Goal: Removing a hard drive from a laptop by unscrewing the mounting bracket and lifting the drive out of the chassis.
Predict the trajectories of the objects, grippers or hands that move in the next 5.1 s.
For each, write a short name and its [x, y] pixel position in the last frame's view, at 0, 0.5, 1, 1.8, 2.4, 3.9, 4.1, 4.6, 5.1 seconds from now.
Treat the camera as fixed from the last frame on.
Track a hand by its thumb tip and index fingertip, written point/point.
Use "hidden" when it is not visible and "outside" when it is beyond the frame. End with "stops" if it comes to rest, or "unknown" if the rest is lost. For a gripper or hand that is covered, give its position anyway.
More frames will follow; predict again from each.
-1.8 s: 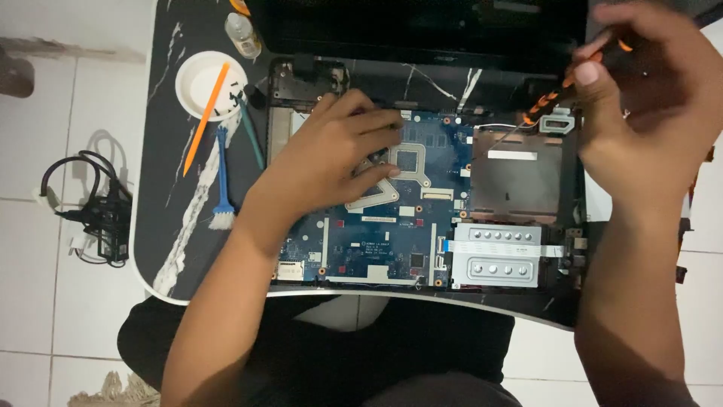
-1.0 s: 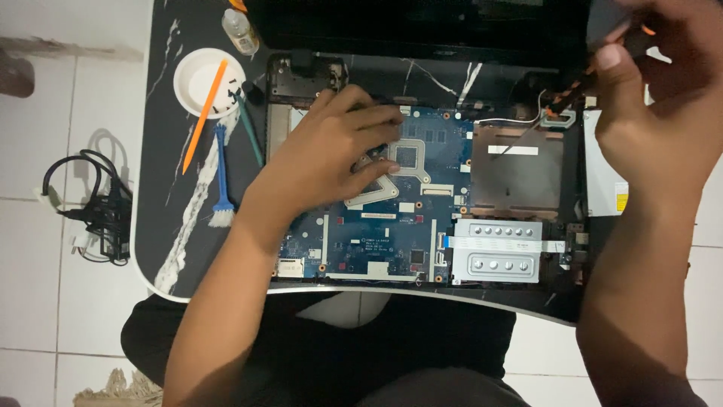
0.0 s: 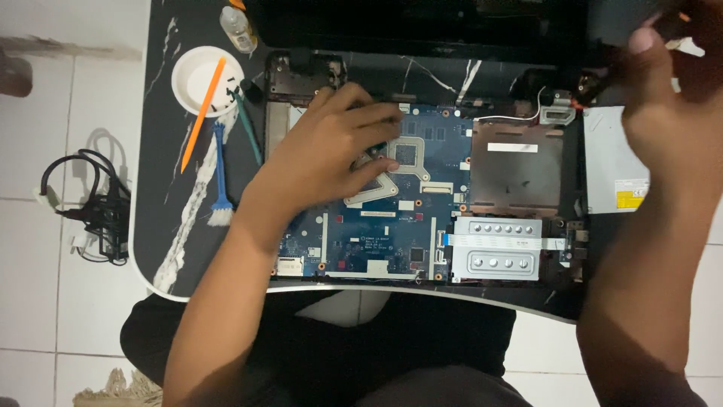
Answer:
orange and black screwdriver: [604, 83] [614, 94] [541, 141] [537, 141] [533, 142] [533, 135] [531, 135] [537, 169] [520, 176]
left hand: [391, 164]/[399, 130] [393, 163]/[401, 128] [382, 154]/[383, 122] [367, 146]/[351, 130] [371, 134]/[350, 131] [333, 115]/[345, 113] [337, 113]/[347, 129] [359, 117]/[356, 120] [360, 118]/[352, 120]
right hand: [636, 40]/[676, 7] [635, 56]/[668, 26] [539, 131]/[555, 71] [560, 126]/[567, 78] [558, 129]/[569, 78] [554, 134]/[550, 106] [550, 133]/[553, 105] [564, 157]/[569, 110] [529, 170]/[525, 132]

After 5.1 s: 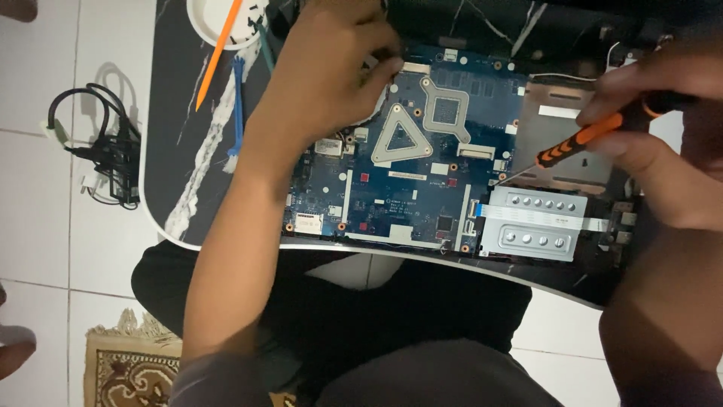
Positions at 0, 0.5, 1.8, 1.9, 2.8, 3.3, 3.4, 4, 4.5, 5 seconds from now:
orange and black screwdriver: [578, 141] [572, 140] [566, 187] [565, 186] [566, 184] [575, 188] [577, 186] [583, 192] [580, 180] [582, 178]
left hand: [399, 60]/[391, 61] [396, 58]/[390, 60] [386, 59]/[390, 65] [386, 60]/[387, 68] [381, 58]/[390, 64] [385, 59]/[386, 68] stops
right hand: [591, 136]/[595, 89] [587, 137]/[589, 96] [592, 241]/[609, 229] [594, 238]/[613, 226] [645, 259]/[629, 241] [701, 250]/[633, 236] [652, 239]/[632, 232] [668, 261]/[637, 227] [649, 253]/[639, 229] [614, 232]/[630, 177]

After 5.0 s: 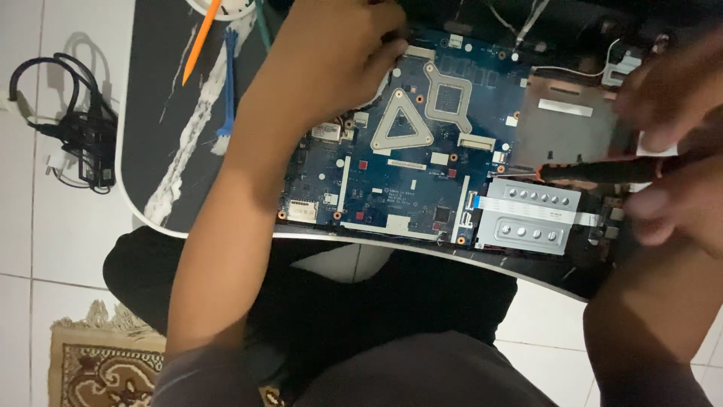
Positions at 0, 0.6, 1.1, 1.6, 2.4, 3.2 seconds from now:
right hand: [615, 227]/[637, 172] [607, 239]/[640, 207] [609, 230]/[634, 196] [616, 217]/[639, 193] [648, 214]/[621, 206] [660, 187]/[626, 180]

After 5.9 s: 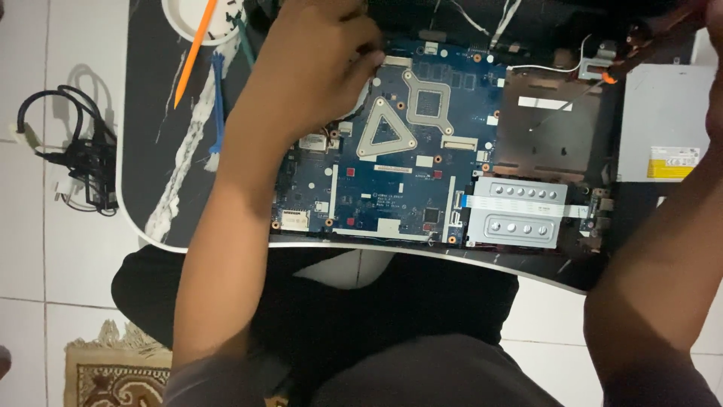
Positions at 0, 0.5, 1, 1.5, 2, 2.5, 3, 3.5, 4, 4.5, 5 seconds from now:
orange and black screwdriver: hidden hidden [631, 53] [630, 54] [630, 56] [630, 58] [617, 90] [536, 178] [533, 157] [530, 155] [543, 147]
left hand: [376, 51]/[373, 50] [376, 49]/[367, 56] [377, 53]/[370, 48] [377, 51]/[371, 51] [474, 123]/[483, 108] [528, 129]/[523, 129] [490, 117]/[502, 112] [417, 111]/[421, 80] stops

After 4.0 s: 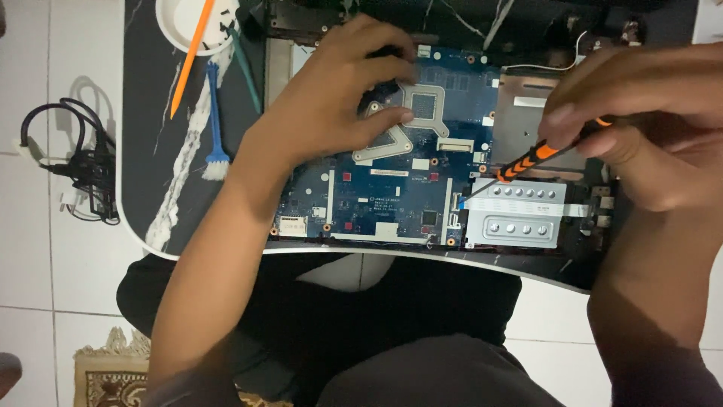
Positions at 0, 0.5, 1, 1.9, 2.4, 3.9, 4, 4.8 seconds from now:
orange and black screwdriver: [531, 158] [529, 156] [544, 146] [533, 118] [527, 113] [529, 115] [529, 115] [537, 112]
right hand: [585, 142]/[551, 115] [591, 138]/[585, 136] [639, 121]/[603, 112] [574, 47]/[601, 64] [580, 38]/[621, 57] [565, 54]/[581, 60] [565, 54]/[583, 58] [576, 52]/[582, 43]

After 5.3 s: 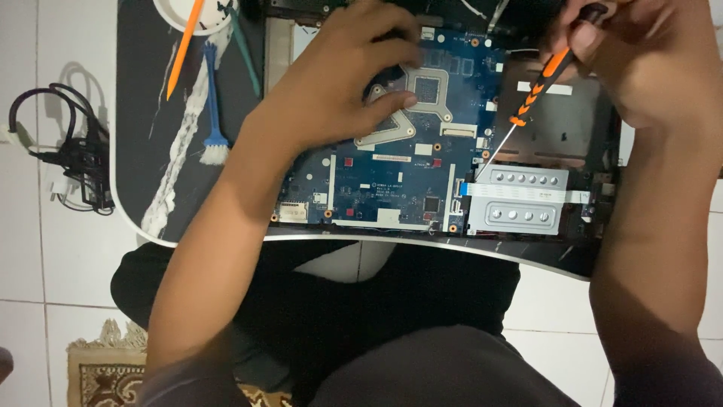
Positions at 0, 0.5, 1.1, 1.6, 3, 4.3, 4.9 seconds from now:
orange and black screwdriver: [533, 95] [598, 96] [598, 99] [598, 98] [600, 98] [525, 209] [518, 215]
left hand: [412, 98]/[415, 68] [430, 165]/[459, 145] [458, 190]/[452, 186] [476, 198]/[467, 186] [480, 198]/[485, 185] [402, 51]/[401, 37] [401, 51]/[402, 37]
right hand: [566, 37]/[565, 26] outside/[622, 6] [631, 2]/outside outside/[629, 10] [624, 5]/[628, 16] [616, 227]/[607, 251] [570, 255]/[594, 261]

